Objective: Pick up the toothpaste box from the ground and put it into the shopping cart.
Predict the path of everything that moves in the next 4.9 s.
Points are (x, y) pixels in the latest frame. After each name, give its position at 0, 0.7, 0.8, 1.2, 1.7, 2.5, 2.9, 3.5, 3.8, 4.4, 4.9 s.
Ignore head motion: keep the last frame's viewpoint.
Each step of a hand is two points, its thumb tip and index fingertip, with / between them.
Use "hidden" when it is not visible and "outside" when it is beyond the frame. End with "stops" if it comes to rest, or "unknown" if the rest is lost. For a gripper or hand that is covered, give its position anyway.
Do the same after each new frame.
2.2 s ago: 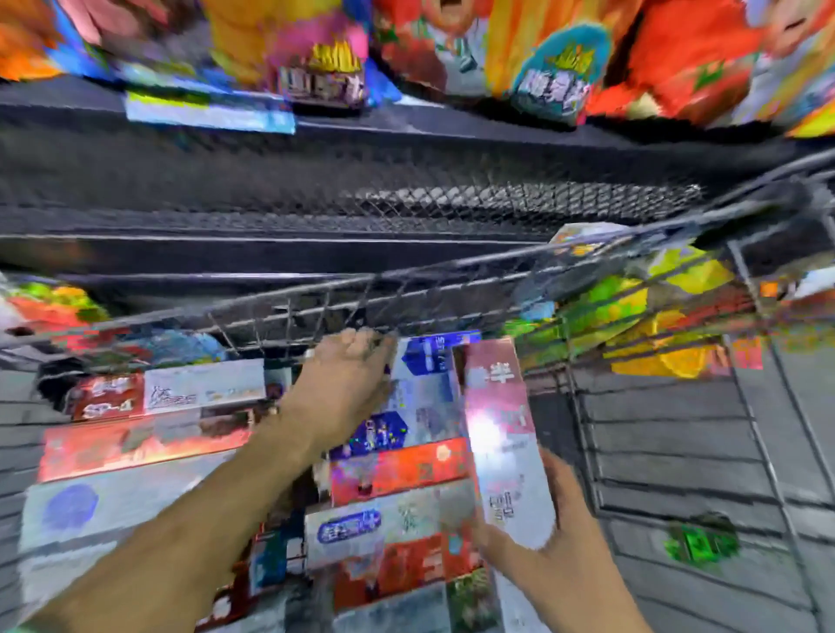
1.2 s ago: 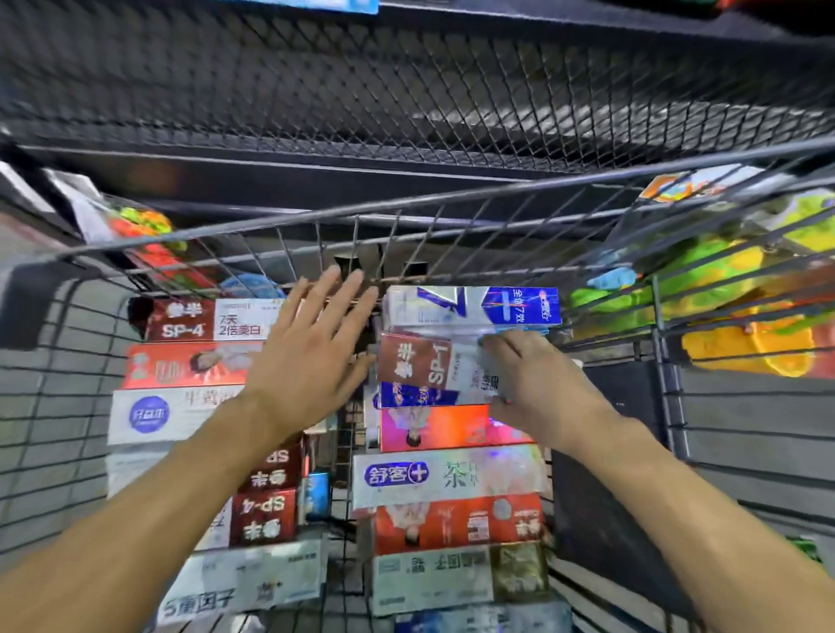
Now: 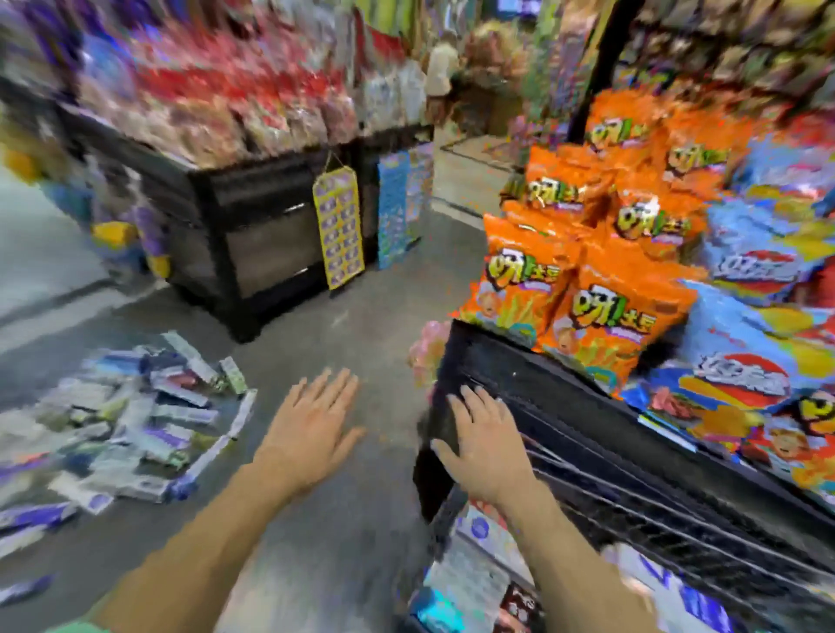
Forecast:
slim light blue toothpaste box: hidden hidden outside outside outside outside outside outside outside (246, 273) (534, 499)
white and peach Saky tea toothpaste box: hidden outside outside outside outside outside (8, 533) outside outside (291, 318) outside
left hand: (359, 432)/(345, 398) outside outside outside outside outside outside outside outside (270, 272)/(273, 247) (577, 525)/(586, 470)
right hand: (435, 441)/(457, 417) (11, 396)/(30, 361) outside outside outside outside outside outside outside (263, 323)/(324, 326) outside

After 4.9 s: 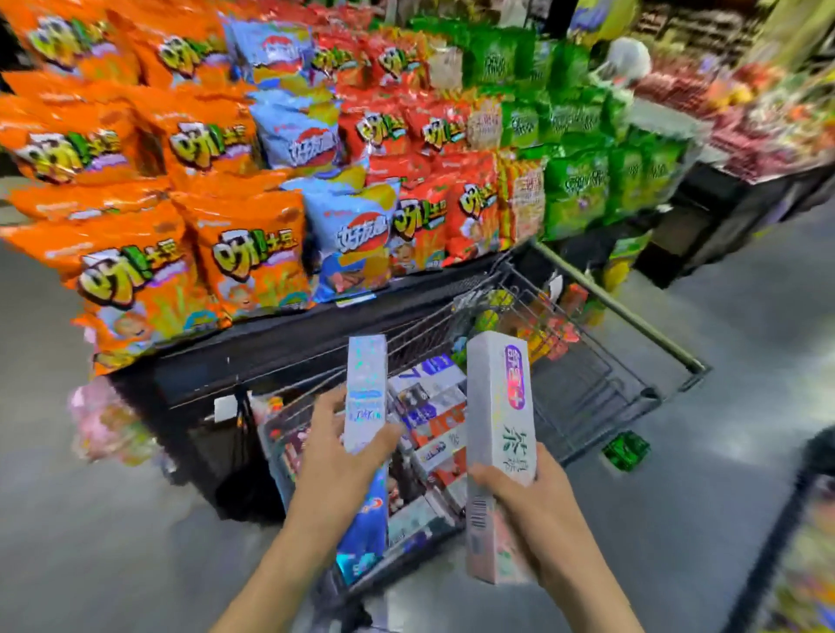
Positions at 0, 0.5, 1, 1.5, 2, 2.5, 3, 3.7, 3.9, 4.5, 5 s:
slim light blue toothpaste box: (365, 450) (389, 392) (399, 393) (413, 431) (444, 426) (454, 417) (457, 415) hidden hidden hidden hidden
white and peach Saky tea toothpaste box: (502, 450) (494, 366) (457, 380) (440, 400) (442, 401) (445, 397) (445, 397) hidden hidden hidden hidden
left hand: (398, 431)/(372, 396) (409, 388)/(390, 363) (411, 392)/(388, 381) (423, 436)/(412, 418) (450, 435)/(437, 418) (457, 420)/(452, 403) (461, 422)/(447, 402) (306, 503)/(207, 499) outside unknown
right hand: (463, 481)/(484, 449) (483, 399)/(500, 377) (474, 403)/(459, 390) (454, 413)/(438, 392) (459, 408)/(445, 389) (457, 388)/(441, 369) (457, 387)/(444, 370) (376, 411)/(345, 387) (204, 628)/(157, 551) outside outside

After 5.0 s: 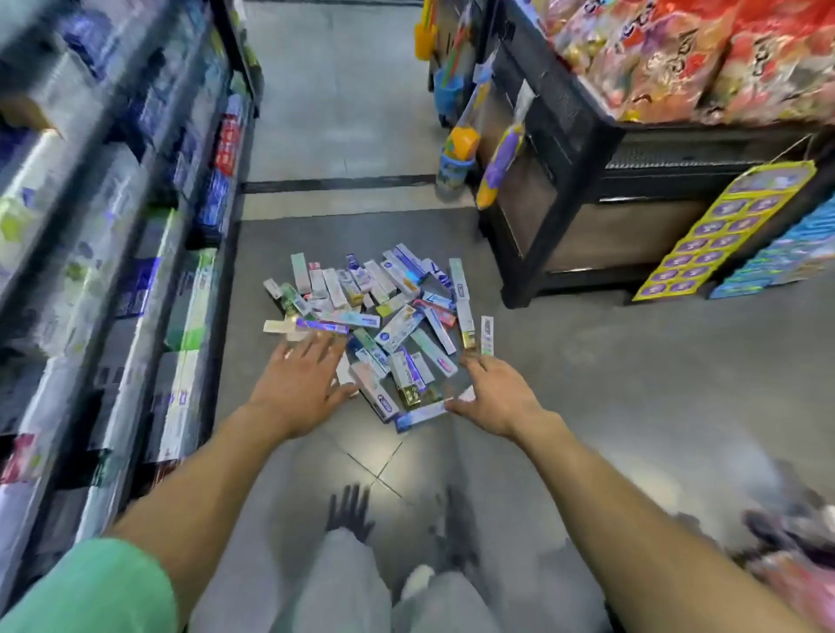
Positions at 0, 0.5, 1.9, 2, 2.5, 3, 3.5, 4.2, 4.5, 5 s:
white and peach Saky tea toothpaste box: (374, 390) (374, 390) (402, 347) (417, 335) (607, 288) outside hidden hidden hidden outside
blue and yellow Crest toothpaste box: (424, 415) (424, 415) (438, 354) (453, 339) (724, 318) hidden hidden hidden hidden hidden
left hand: (355, 379)/(343, 331) (376, 389)/(370, 370) (401, 347)/(404, 343) (414, 333)/(419, 330) (610, 267)/(600, 273) unknown
right hand: (444, 399)/(465, 361) (422, 413)/(428, 388) (436, 355)/(436, 360) (454, 339)/(451, 345) (720, 303)/(667, 326) unknown

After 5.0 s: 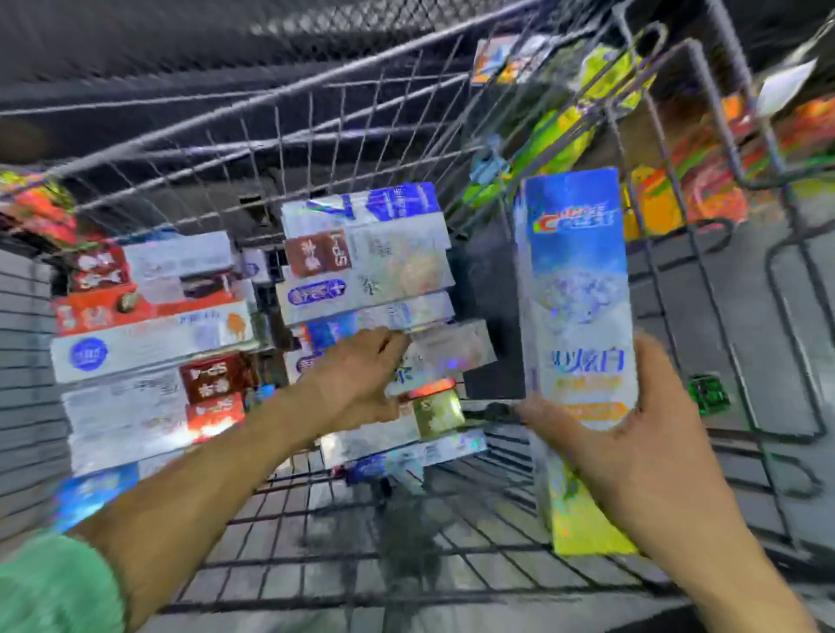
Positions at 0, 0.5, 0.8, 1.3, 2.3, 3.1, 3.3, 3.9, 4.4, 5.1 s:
white and peach Saky tea toothpaste box: (404, 367) (386, 353) (382, 356) (376, 360) (376, 360) (376, 360) hidden hidden hidden hidden
blue and yellow Crest toothpaste box: (581, 355) (512, 362) (447, 381) (439, 427) (400, 401) outside hidden hidden hidden hidden
left hand: (394, 414)/(397, 340) (371, 380)/(370, 326) (356, 386)/(347, 335) (342, 364)/(353, 325) (349, 370)/(358, 332) unknown
right hand: (516, 426)/(567, 355) (475, 431)/(498, 347) (455, 444)/(450, 371) (452, 463)/(430, 408) (433, 428)/(418, 355) unknown

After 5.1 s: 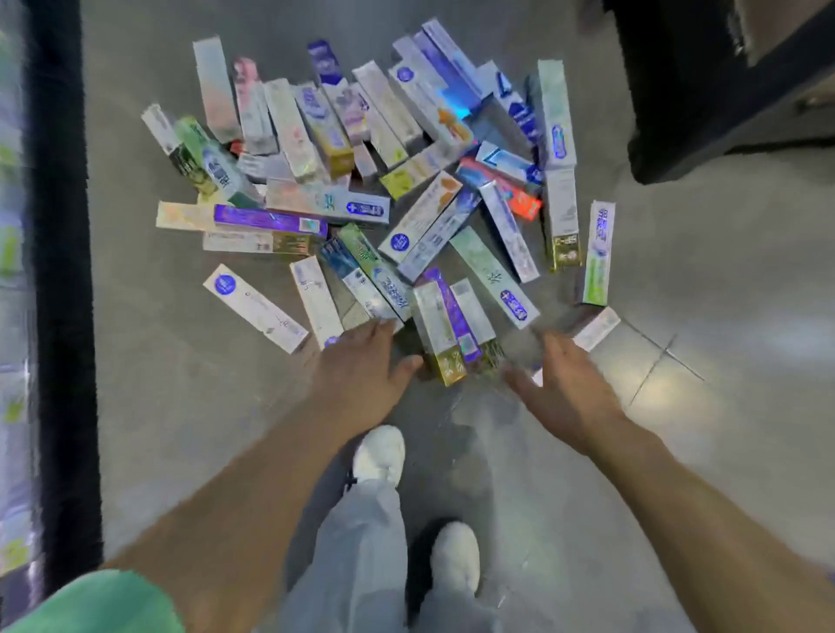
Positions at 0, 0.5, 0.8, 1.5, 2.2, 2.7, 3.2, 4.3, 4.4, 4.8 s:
white and gold SP-3 toothpaste box: (438, 332) (437, 330) (437, 326) outside hidden hidden hidden hidden hidden hidden
white and gold SP-3 toothpaste box: (476, 322) (476, 322) (482, 320) outside hidden hidden hidden hidden hidden hidden
left hand: (415, 351)/(390, 312) (454, 342)/(431, 342) (445, 339)/(437, 340) outside unknown
right hand: (502, 366)/(533, 336) (473, 362)/(491, 327) (488, 361)/(494, 340) outside unknown

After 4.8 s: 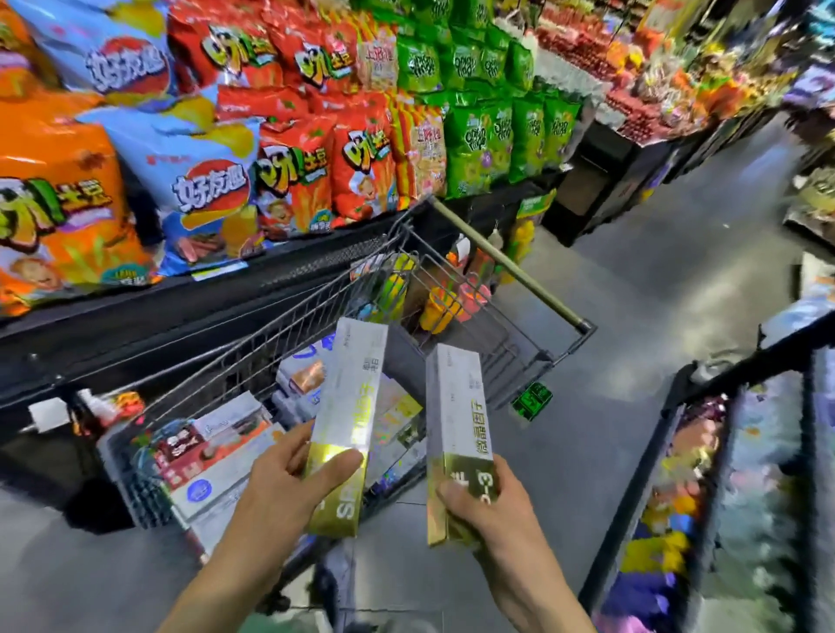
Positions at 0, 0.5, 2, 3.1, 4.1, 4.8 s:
white and gold SP-3 toothpaste box: (347, 426) (355, 380) (317, 456) (304, 533) (313, 534) hidden
white and gold SP-3 toothpaste box: (459, 441) (418, 363) (399, 447) (394, 449) hidden hidden
left hand: (354, 458)/(343, 423) (376, 408)/(345, 399) (328, 476)/(284, 473) (291, 554)/(288, 522) (179, 571)/(124, 555) unknown
right hand: (433, 509)/(446, 459) (437, 412)/(420, 375) (407, 446)/(393, 429) (322, 434)/(309, 409) (235, 504)/(191, 467) unknown

